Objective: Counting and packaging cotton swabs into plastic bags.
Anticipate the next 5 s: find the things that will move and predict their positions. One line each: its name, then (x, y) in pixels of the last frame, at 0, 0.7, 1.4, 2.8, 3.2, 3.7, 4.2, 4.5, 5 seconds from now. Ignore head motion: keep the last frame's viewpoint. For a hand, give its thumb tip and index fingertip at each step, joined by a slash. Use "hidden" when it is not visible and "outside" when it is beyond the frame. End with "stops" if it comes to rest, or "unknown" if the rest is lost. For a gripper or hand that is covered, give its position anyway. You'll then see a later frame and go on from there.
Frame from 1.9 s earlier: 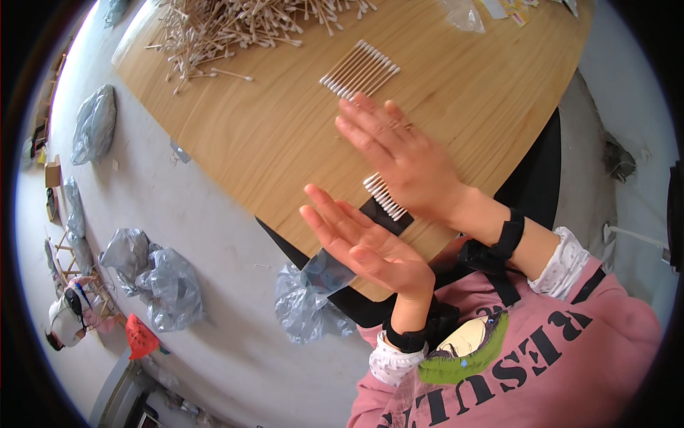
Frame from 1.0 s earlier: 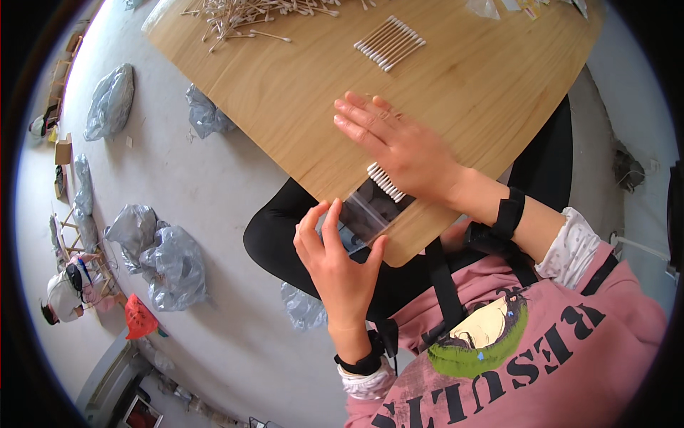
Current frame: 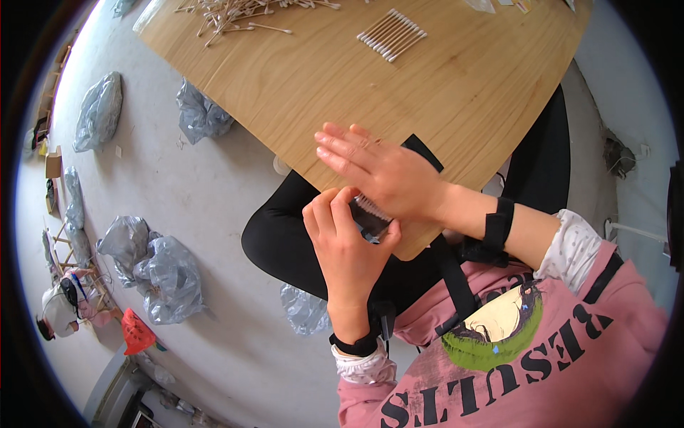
small clear plastic bag: (368, 219) (336, 225) (346, 219) (340, 229) (340, 229) (340, 229) (340, 229) (344, 219) (353, 215)
yellow paper label: hidden hidden hidden (463, 187) (383, 217) (415, 164) (413, 216) (393, 183) (394, 188)
left hand: (385, 221)/(354, 193) (420, 222)/(362, 191) (334, 193)/(332, 205) (461, 196)/(435, 166) (373, 241)/(369, 227) (340, 216)/(309, 214) (408, 235)/(397, 233) (328, 196)/(314, 201) (330, 192)/(341, 213)
right hand: (346, 184)/(322, 152) (395, 173)/(360, 131) (395, 174)/(371, 131) (486, 188)/(486, 177) (407, 210)/(392, 189) (420, 170)/(418, 153) (417, 214)/(422, 204) (398, 180)/(411, 176) (395, 182)/(411, 175)

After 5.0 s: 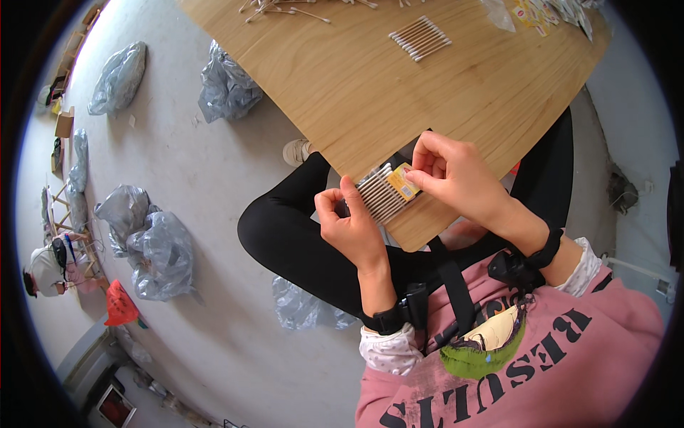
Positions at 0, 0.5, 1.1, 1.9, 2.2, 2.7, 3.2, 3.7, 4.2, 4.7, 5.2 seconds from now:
bunch of cotton swabs: (381, 195) (381, 195) (381, 195) (381, 195) (381, 195) (381, 195) (384, 195) (376, 198) (378, 196) (406, 172) (406, 172)
small clear plastic bag: (361, 203) (359, 204) (362, 202) (366, 200) (366, 201) (367, 202) (369, 203) (363, 206) (368, 202) (372, 200) (375, 197)
yellow paper label: (404, 181) (396, 177) (384, 189) (375, 195) (374, 196) (373, 196) (371, 200) (367, 202) (372, 199) stops
bunch of cotton swabs: (420, 39) (420, 39) (420, 39) (420, 39) (420, 39) (420, 39) (420, 39) (420, 39) (420, 39) (410, 45) (424, 71)
left hand: (343, 177)/(349, 200) (347, 176)/(349, 195) (343, 177)/(349, 201) (338, 178)/(347, 200) (330, 181)/(345, 204) (334, 181)/(345, 200) (335, 181)/(342, 200) (308, 202)/(333, 206) (316, 200)/(345, 215) (382, 131)/(348, 98) (358, 33)/(352, 14)
right hand: (406, 174)/(422, 169) (400, 174)/(411, 169) (393, 183)/(402, 176) (401, 183)/(394, 183) (403, 177)/(388, 182) (413, 168)/(390, 169) (409, 160)/(383, 133) (409, 161)/(391, 127) (411, 172)/(374, 137) (431, 59)/(397, 19) (438, 92)/(417, 53)

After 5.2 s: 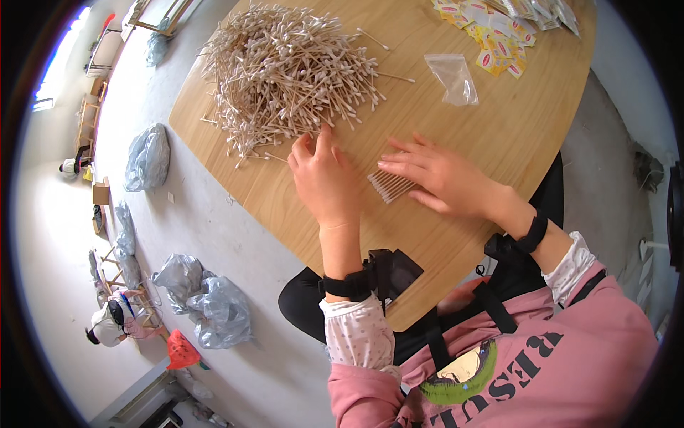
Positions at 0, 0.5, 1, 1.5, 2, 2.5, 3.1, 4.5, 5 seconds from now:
bunch of cotton swabs: (393, 182) (408, 223) (417, 213) (407, 199) (416, 223) (408, 228) (416, 233) (421, 220) (420, 218)
single cotton swab: hidden (377, 193) (415, 201) (402, 179) (411, 208) hidden hidden hidden hidden
left hand: (332, 150)/(321, 131) (382, 231)/(378, 215) (409, 232)/(396, 197) (450, 206)/(386, 184) (441, 233)/(378, 207) (351, 257)/(332, 220) (372, 275)/(335, 249) unknown
right hand: (413, 191)/(383, 166) (428, 224)/(404, 218) (448, 211)/(423, 183) (453, 185)/(432, 168) (445, 179)/(428, 159) (435, 183)/(394, 170) (486, 180)/(444, 156) (457, 209)/(452, 218) (452, 220)/(454, 229)

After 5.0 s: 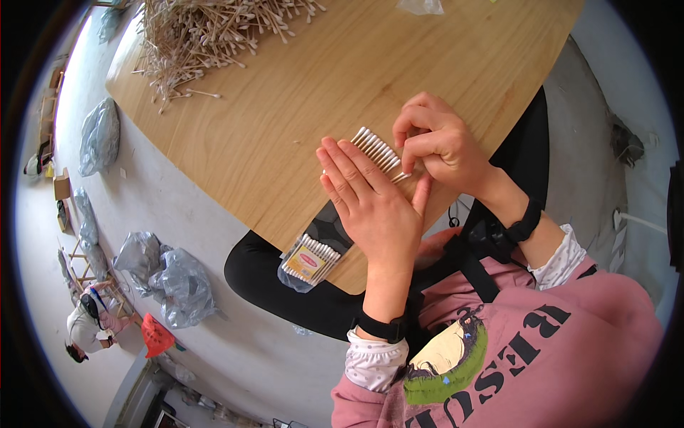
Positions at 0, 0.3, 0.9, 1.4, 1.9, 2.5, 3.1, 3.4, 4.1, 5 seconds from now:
bunch of cotton swabs: (374, 154) (375, 154) (375, 155) (376, 157) (377, 159) (382, 164) (385, 166) (381, 172) (370, 187) (360, 205)
single cotton swab: hidden hidden hidden hidden hidden hidden hidden (351, 143) (332, 93) (332, 93)
right hand: (415, 155)/(417, 165) (415, 156)/(416, 165) (416, 148)/(407, 159) (415, 141)/(404, 152) (412, 139)/(400, 148) (408, 137)/(391, 143) (396, 137)/(385, 137) (396, 135)/(386, 135) (421, 119)/(397, 93) (353, 171)/(314, 143)

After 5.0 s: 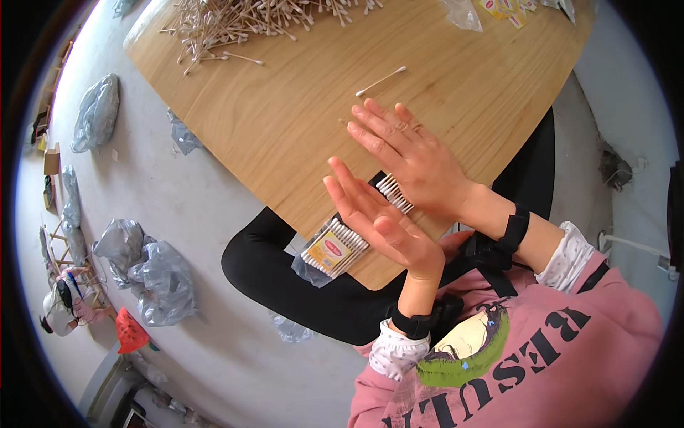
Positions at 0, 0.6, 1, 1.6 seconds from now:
left hand: (370, 226)/(325, 178) (356, 215)/(327, 166) (350, 219)/(319, 177) (344, 218)/(318, 175)
right hand: (384, 162)/(352, 128) (383, 148)/(364, 104) (374, 156)/(351, 113) (372, 155)/(354, 113)

